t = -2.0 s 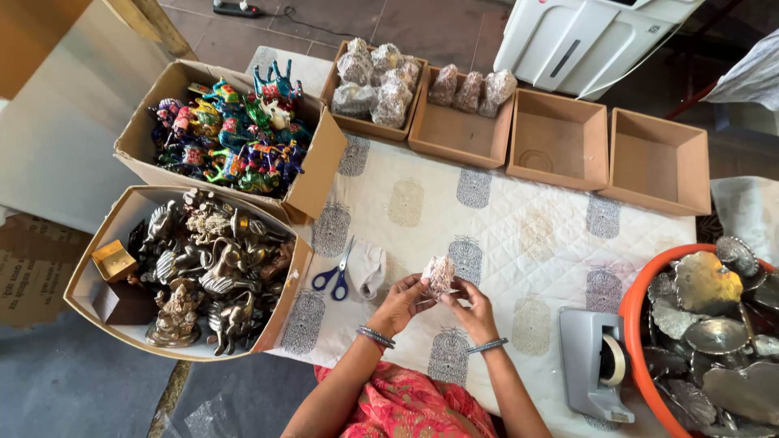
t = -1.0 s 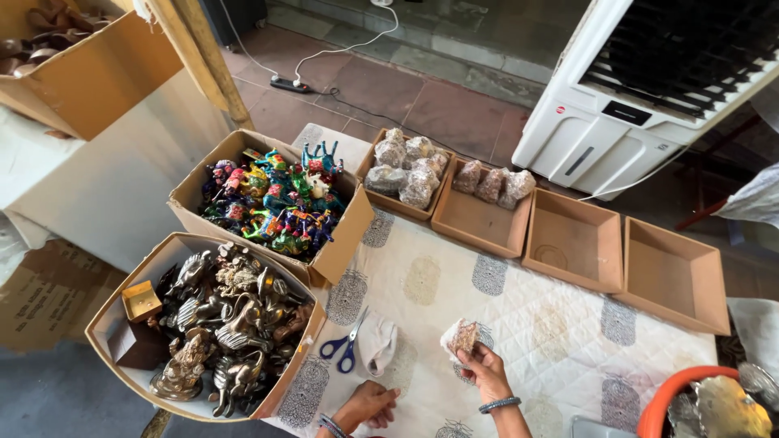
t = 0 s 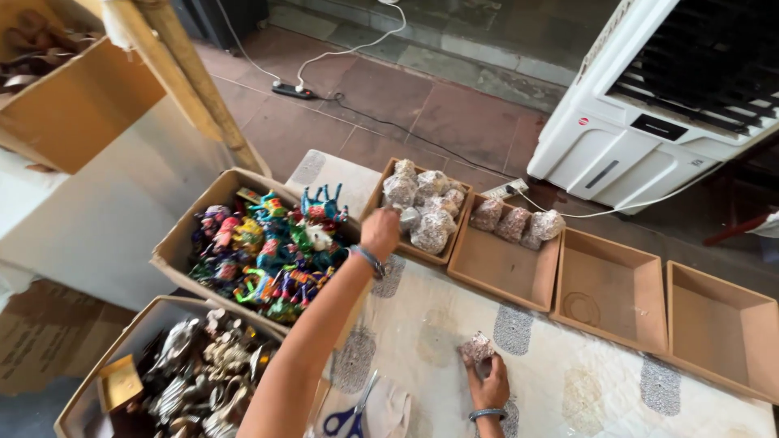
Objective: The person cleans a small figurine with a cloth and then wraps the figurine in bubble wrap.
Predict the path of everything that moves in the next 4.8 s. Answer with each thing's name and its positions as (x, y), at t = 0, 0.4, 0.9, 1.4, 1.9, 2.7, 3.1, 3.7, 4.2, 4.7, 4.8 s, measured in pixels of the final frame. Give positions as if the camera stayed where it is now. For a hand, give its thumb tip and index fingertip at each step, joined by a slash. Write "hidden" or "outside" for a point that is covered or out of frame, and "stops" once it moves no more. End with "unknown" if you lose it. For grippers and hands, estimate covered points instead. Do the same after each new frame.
small bubble-wrapped figurine: (477, 349) (476, 345) (478, 346) (474, 346) (478, 345) (477, 342) (482, 337) (489, 334) (486, 336) (470, 316) (462, 291)
large bubble-wrapped figurine: (432, 231) (432, 231) (432, 231) (451, 231) (436, 231) (438, 222) (469, 224) (540, 252) (517, 239) stops
left hand: (394, 226)/(394, 222) (390, 214)/(392, 216) (391, 211)/(395, 212) (449, 251)/(443, 208) (431, 231)/(420, 214) (439, 233)/(424, 200) (462, 226)/(460, 206) (537, 255)/(534, 238) (503, 274)/(499, 238) (409, 358)/(397, 369) (408, 358)/(399, 370)
right hand: (465, 356)/(486, 357) (464, 362)/(487, 360) (466, 363)/(489, 364) (462, 363)/(486, 362) (463, 362)/(484, 364) (462, 357)/(480, 363) (461, 354)/(479, 362) (460, 353)/(481, 350) (459, 355)/(479, 353) (466, 331)/(481, 327) (462, 310)/(479, 303)

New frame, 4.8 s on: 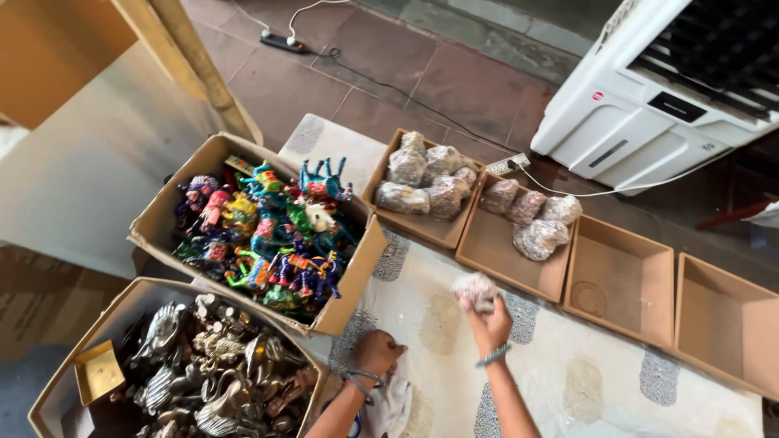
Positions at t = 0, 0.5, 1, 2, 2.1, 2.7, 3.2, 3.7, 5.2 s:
small bubble-wrapped figurine: (475, 291) (439, 217) (434, 219) (423, 225) stops
white cloth: (389, 406) (389, 406) (389, 406) (389, 406) (389, 406) (379, 388) (405, 389) (417, 394) (414, 399)
left hand: (406, 347)/(396, 359) (410, 348)/(398, 365) (411, 345)/(398, 360) (415, 346)/(401, 362) (413, 346)/(400, 362) (387, 396)/(383, 390) (173, 432)/(187, 422) (272, 399)/(274, 382) (268, 391)/(271, 380)
right hand: (464, 302)/(482, 296) (446, 231)/(462, 212) (449, 234)/(454, 209) (461, 236)/(465, 214) (463, 250)/(475, 232) (384, 408)/(388, 390) (413, 395)/(417, 371) (425, 405)/(433, 382) (416, 408)/(427, 385)

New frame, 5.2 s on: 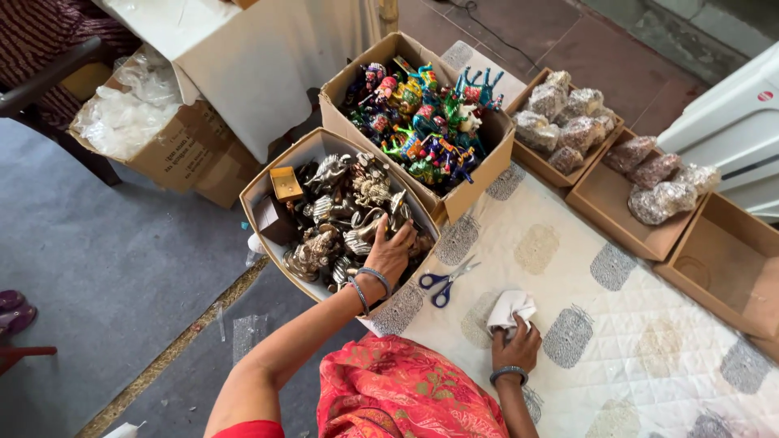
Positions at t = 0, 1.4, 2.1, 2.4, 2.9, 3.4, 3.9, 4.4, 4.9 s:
white cloth: (511, 310) (516, 322) (516, 322) (516, 322) (524, 334) (564, 293) (546, 306) stops
small copper deity figurine: (417, 245) (451, 282) (502, 291) (493, 286) (502, 292) (509, 305) (510, 308) (518, 317) (510, 307)
left hand: (394, 261)/(396, 254) (432, 268)/(435, 277) (487, 316)/(488, 288) (485, 309)/(485, 295) (491, 306)/(492, 300) (494, 319)/(492, 300) (495, 324)/(493, 306) (505, 331)/(507, 300) (509, 332)/(494, 303)
right hand: (500, 329)/(517, 314) (435, 314)/(466, 279) (520, 300)/(513, 297) (525, 301)/(512, 299) (497, 345)/(505, 326) (534, 306)/(545, 286) (521, 328)/(517, 314) (529, 321)/(522, 300) (520, 327)/(516, 304)

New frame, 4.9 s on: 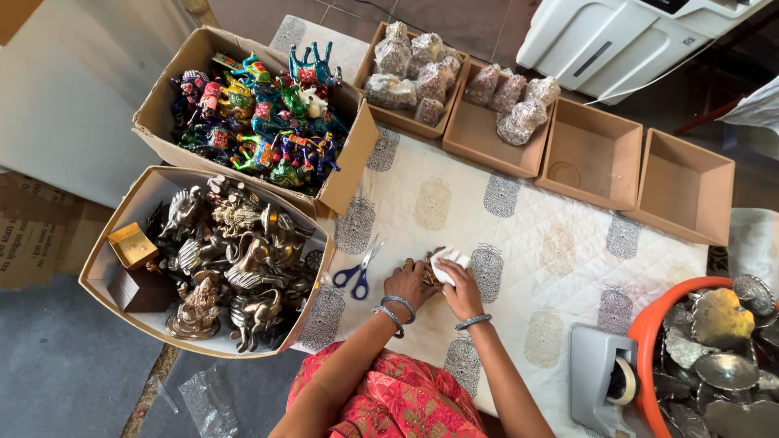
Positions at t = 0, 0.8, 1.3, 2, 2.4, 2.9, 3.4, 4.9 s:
white cloth: (448, 264) (478, 279) (438, 284) (436, 262) (455, 270) (467, 293) (466, 275) (468, 278)
left hand: (440, 290)/(419, 269) (417, 281)/(420, 270) stops
right hand: (449, 281)/(438, 262) (475, 293)/(470, 282) (441, 306)/(429, 294) (449, 264)/(430, 259) (464, 286)/(444, 269) (466, 315)/(455, 296) (470, 282)/(459, 272) (475, 292)/(462, 273)

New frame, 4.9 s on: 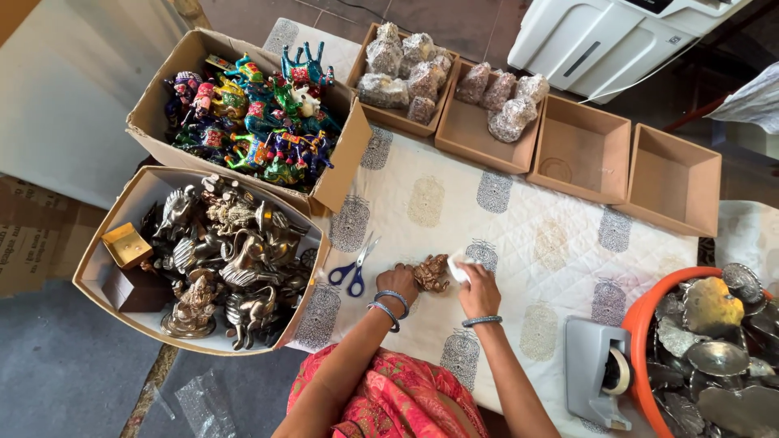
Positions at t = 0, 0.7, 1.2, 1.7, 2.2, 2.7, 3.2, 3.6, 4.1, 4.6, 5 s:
white cloth: (459, 268) (441, 289) (455, 281) (429, 272) (446, 296) (471, 267) (454, 248) (440, 249) (441, 272) (443, 283) (437, 263)
small copper deity figurine: (431, 274) (430, 268) (430, 270) (414, 282) (436, 271) (435, 265) (434, 270) (428, 271) (427, 260) (427, 260) (426, 276)
left hand: (410, 282)/(407, 275) (409, 280)/(407, 276) (415, 284)/(408, 267) (413, 281)/(412, 274) (435, 288)/(420, 282) (429, 287)/(426, 263) (425, 297)/(417, 251) (424, 295)/(418, 251) (431, 289)/(409, 256) (432, 289)/(408, 256) (426, 295)/(418, 250)
right hand: (468, 285)/(454, 267) (450, 309)/(440, 290) (453, 304)/(446, 280) (435, 300)/(422, 275) (449, 322)/(439, 300) (474, 290)/(475, 268) (464, 263)/(449, 247) (447, 264)/(434, 252) (449, 292)/(438, 274) (446, 299)/(442, 276) (449, 283)/(439, 261)

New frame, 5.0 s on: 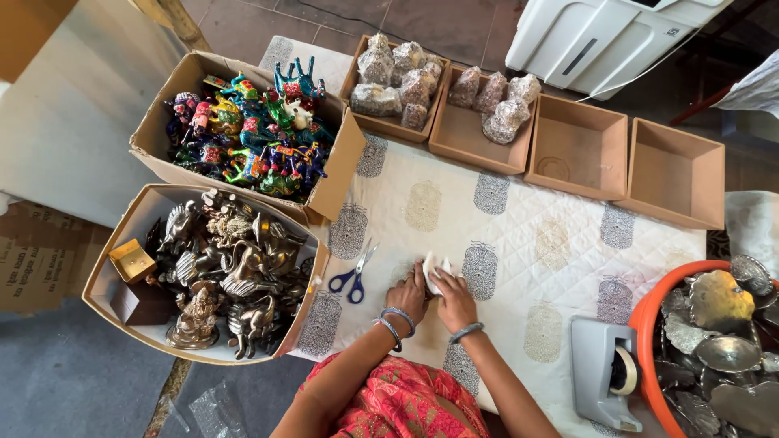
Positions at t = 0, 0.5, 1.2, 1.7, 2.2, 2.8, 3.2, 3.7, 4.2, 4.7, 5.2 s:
white cloth: (435, 271) (436, 262) (432, 279) (428, 267) (432, 259) (467, 287) (467, 279) (433, 267) (439, 249) (445, 268) (422, 253)
small copper deity figurine: (425, 285) (424, 282) (432, 270) (421, 286) (423, 279) (436, 277) (435, 270) (427, 287) (419, 269) (418, 270) (420, 278)
left hand: (425, 303)/(415, 259) (424, 304)/(413, 260) (413, 293)/(411, 262) (433, 295)/(416, 279) (433, 294)/(417, 273) (437, 308)/(428, 265) (438, 283)/(429, 276) (427, 280)/(429, 272) (411, 274)/(413, 264) (421, 278)/(416, 267) (422, 282)/(417, 265)
right hand: (448, 291)/(436, 269) (444, 287)/(431, 268) (439, 306)/(425, 283) (444, 290)/(429, 271) (443, 273)/(429, 264) (472, 309)/(463, 290) (472, 301)/(466, 278) (451, 288)/(432, 269) (453, 272)/(442, 249) (447, 294)/(431, 271) (438, 266)/(420, 252)

